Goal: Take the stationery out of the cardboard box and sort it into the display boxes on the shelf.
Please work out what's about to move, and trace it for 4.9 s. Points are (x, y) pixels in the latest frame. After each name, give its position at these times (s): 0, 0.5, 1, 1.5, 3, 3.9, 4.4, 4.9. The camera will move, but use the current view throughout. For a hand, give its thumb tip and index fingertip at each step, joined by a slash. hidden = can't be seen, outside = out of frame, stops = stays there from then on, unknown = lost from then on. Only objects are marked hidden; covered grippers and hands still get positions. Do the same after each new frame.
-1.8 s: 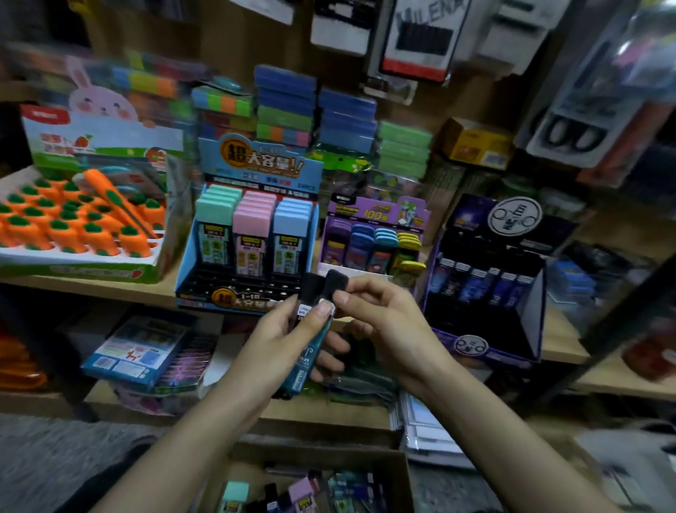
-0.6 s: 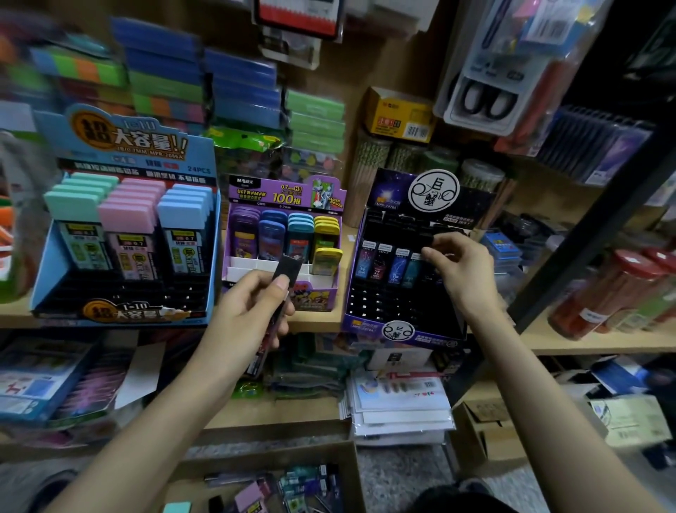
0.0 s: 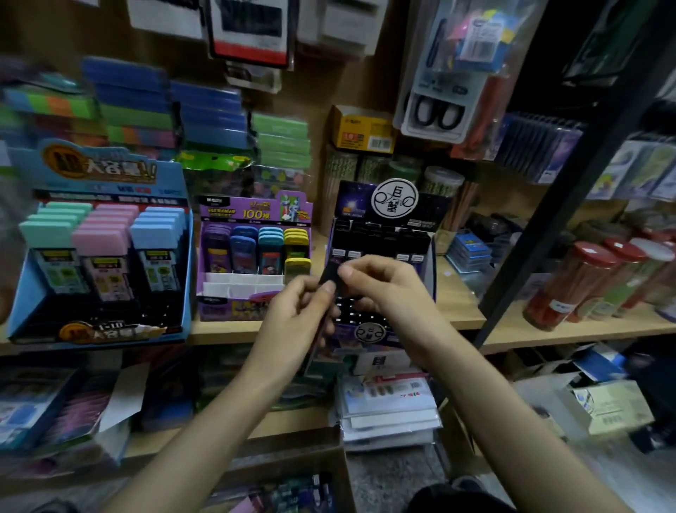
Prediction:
dark maroon slim lead case: (320, 314) (412, 268) (402, 275) stops
blue cartoon lead case with red label: hidden hidden hidden hidden outside outside outside (291, 488)
wide lead case with light blue cap: hidden hidden hidden hidden hidden outside outside (280, 489)
purple slim lead case with black cap: hidden hidden hidden hidden hidden outside outside (208, 497)
left hand: (329, 283)/(337, 291) (362, 327)/(359, 296) (355, 323)/(359, 301) (289, 419)/(295, 394) outside outside outside (230, 460)/(227, 466)
right hand: (340, 268)/(333, 278) (427, 241)/(422, 236) (414, 245)/(415, 240) (369, 325)/(362, 319) outside outside outside (254, 485)/(267, 442)

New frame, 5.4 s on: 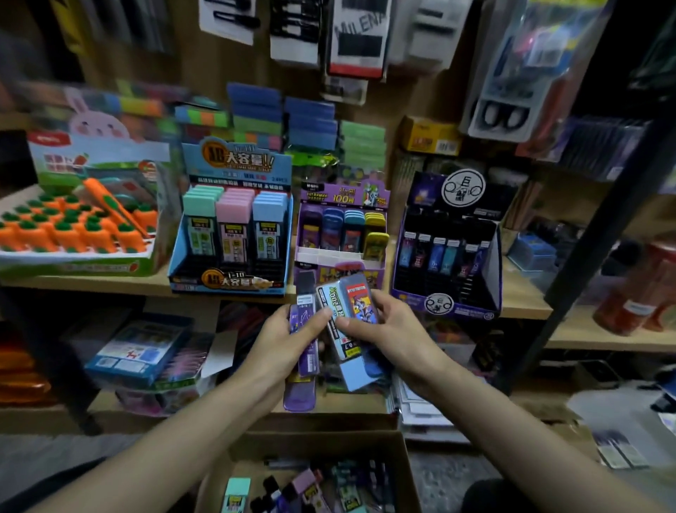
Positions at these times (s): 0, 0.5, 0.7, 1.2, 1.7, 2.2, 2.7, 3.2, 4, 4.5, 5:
blue cartoon lead case with red label: (364, 317) (396, 301) (415, 294) (375, 241) (333, 223) (332, 227) stops
wide lead case with light blue cap: (345, 335) (339, 303) (335, 290) (294, 271) (264, 274) (265, 280) (270, 245) (269, 227) (264, 235) stops
purple slim lead case with black cap: (306, 323) (301, 288) (297, 277) (248, 260) (211, 265) (213, 269) (204, 260) (150, 263) (151, 268) (256, 299) (374, 269)
purple cartoon lead case with yellow label: (301, 365) (299, 333) (298, 323) (258, 306) (228, 314) (230, 319) (230, 309) (178, 311) (170, 319) (246, 343) (322, 335)
left hand: (331, 311)/(326, 307) (321, 279)/(317, 272) (315, 267)/(312, 262) (272, 249)/(270, 243) (239, 252)/(237, 246) (240, 256)/(239, 253) (231, 246)/(223, 249) (180, 245)/(173, 250) (183, 249)/(176, 255) (292, 299)/(278, 283) (339, 280)/(346, 288)
right hand: (333, 320)/(340, 301) (381, 290)/(371, 282) (402, 290)/(403, 289) (385, 237)/(387, 230) (338, 205)/(341, 198) (312, 219)/(318, 219) (289, 256)/(286, 251) (275, 216)/(281, 213) (272, 221)/(271, 201) (264, 273)/(272, 290) (388, 253)/(402, 258)

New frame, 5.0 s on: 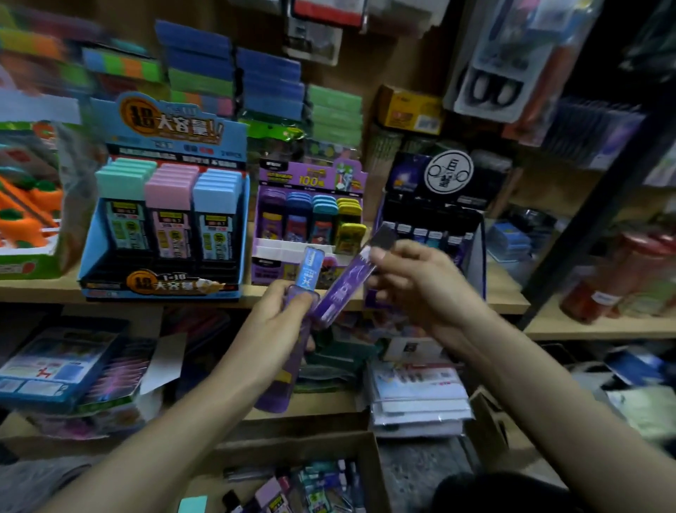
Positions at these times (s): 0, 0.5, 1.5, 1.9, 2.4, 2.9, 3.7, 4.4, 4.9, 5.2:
purple slim lead case with black cap: (352, 278) (467, 247) (463, 257) stops
light blue slim lead case with black cap: (304, 283) (330, 277) (322, 276) (340, 295) (345, 266) (296, 293) (402, 233) (383, 246) stops
purple cartoon lead case with yellow label: (285, 354) (311, 346) (309, 345) (316, 365) (282, 339) (261, 318) (294, 314) (282, 314) (322, 282) (387, 297)
left hand: (306, 285)/(315, 294) (335, 282)/(343, 286) (327, 283)/(337, 282) (339, 306)/(350, 309) (292, 278)/(302, 291) (283, 270)/(282, 270) (297, 266)/(305, 260) (284, 266)/(290, 262) (292, 260)/(297, 258) (380, 310)/(370, 316)
right hand: (367, 253)/(384, 260) (471, 233)/(477, 227) (462, 232)/(456, 220) (341, 276)/(345, 288) (379, 261)/(375, 261) (307, 324)/(309, 299) (417, 213)/(426, 207) (393, 228)/(400, 224) (378, 277)/(371, 284) (417, 248)/(414, 249)

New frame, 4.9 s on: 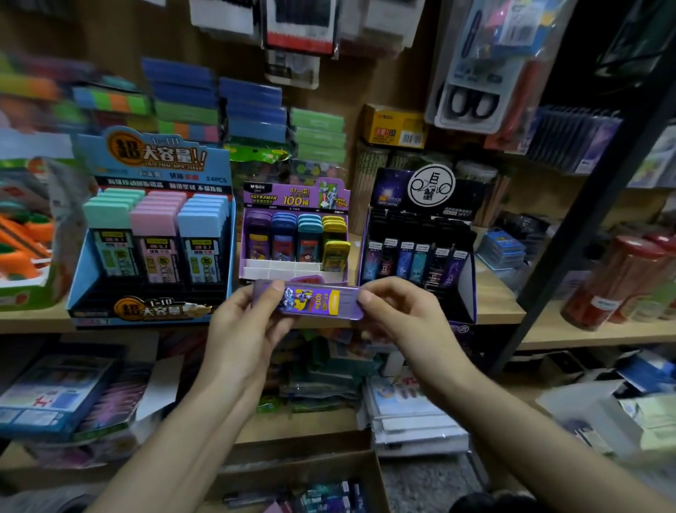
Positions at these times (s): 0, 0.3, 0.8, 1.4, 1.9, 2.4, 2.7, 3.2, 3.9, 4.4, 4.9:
purple cartoon lead case with yellow label: (311, 300) (380, 312) (412, 239) (312, 232) (262, 225) (261, 241) (257, 251) (257, 244) stops
left hand: (275, 281)/(279, 279) (364, 327)/(355, 334) (324, 300)/(314, 270) (264, 302)/(261, 269) (263, 308)/(263, 268) (263, 311)/(262, 265) (241, 339)/(246, 313) outside outside outside outside
right hand: (359, 295)/(353, 302) (398, 264)/(395, 264) (424, 226)/(433, 215) (320, 214)/(324, 196) (262, 207)/(265, 193) (263, 232)/(264, 213) (257, 233)/(262, 218) (318, 512)/(323, 506) outside outside outside

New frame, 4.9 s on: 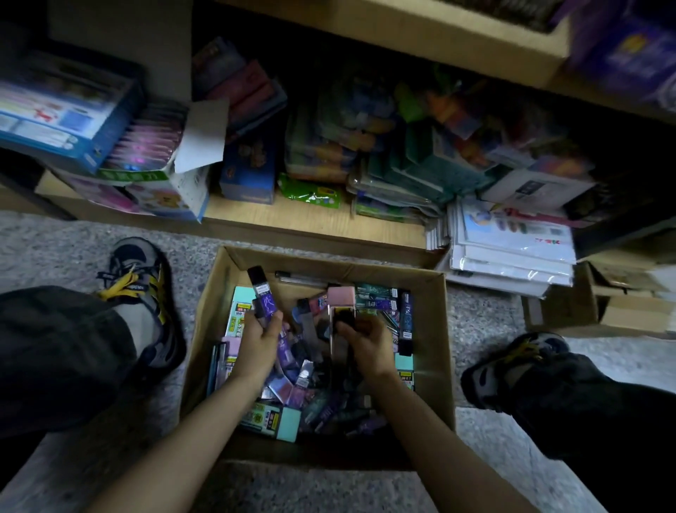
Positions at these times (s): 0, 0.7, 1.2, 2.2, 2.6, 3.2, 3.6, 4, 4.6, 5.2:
dark blue slim lead case with black cap: (342, 344) (370, 341) (427, 327) outside outside outside outside outside outside outside
wide lead case with pink cap: (342, 319) (370, 293) (405, 252) outside outside outside outside outside outside hidden
violet slim lead case with black cap: (266, 305) (352, 295) (377, 297) hidden hidden hidden hidden hidden hidden hidden
teal slim lead case with black cap: hidden (353, 347) (384, 328) outside outside outside outside outside outside hidden
bunch of purple and black slim lead cases: (269, 333) (332, 330) (319, 271) outside outside outside outside outside outside hidden
left hand: (279, 313)/(276, 314) (374, 316)/(373, 307) (432, 301)/(410, 261) unknown
right hand: (338, 327)/(348, 321) (377, 301)/(365, 298) (470, 261)/(442, 299) unknown

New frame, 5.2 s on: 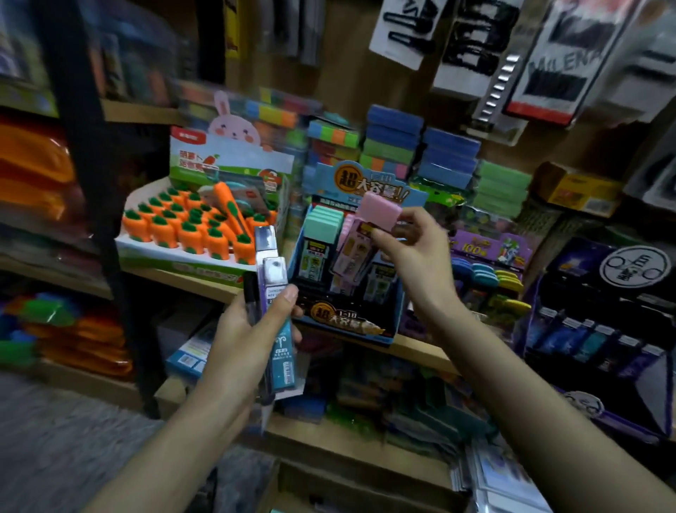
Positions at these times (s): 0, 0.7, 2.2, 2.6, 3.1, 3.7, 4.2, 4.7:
wide lead case with pink cap: (360, 241) (349, 271) (356, 275) stops
violet slim lead case with black cap: (265, 273) (273, 276) (595, 339) (584, 344) stops
teal slim lead case with black cap: (279, 325) (282, 331) (497, 400) (493, 396) (482, 396) (504, 393) (645, 350) (607, 348)
bunch of purple and black slim lead cases: (258, 330) (257, 333) (479, 398) (474, 398) (462, 400) (469, 410) (465, 393) (466, 393)
left hand: (293, 291)/(293, 288) (297, 297)/(296, 294) (525, 374)/(511, 368) (520, 372)/(504, 362) (516, 372)/(498, 364) (503, 365)/(498, 378) (484, 349)/(488, 371) (485, 349)/(488, 367)
right hand: (371, 230)/(382, 218) (353, 264)/(358, 259) (611, 318)/(613, 325) (598, 324)/(607, 340) (603, 310)/(601, 328) (526, 353)/(527, 372) (674, 335)/(669, 331) (626, 328)/(619, 334)

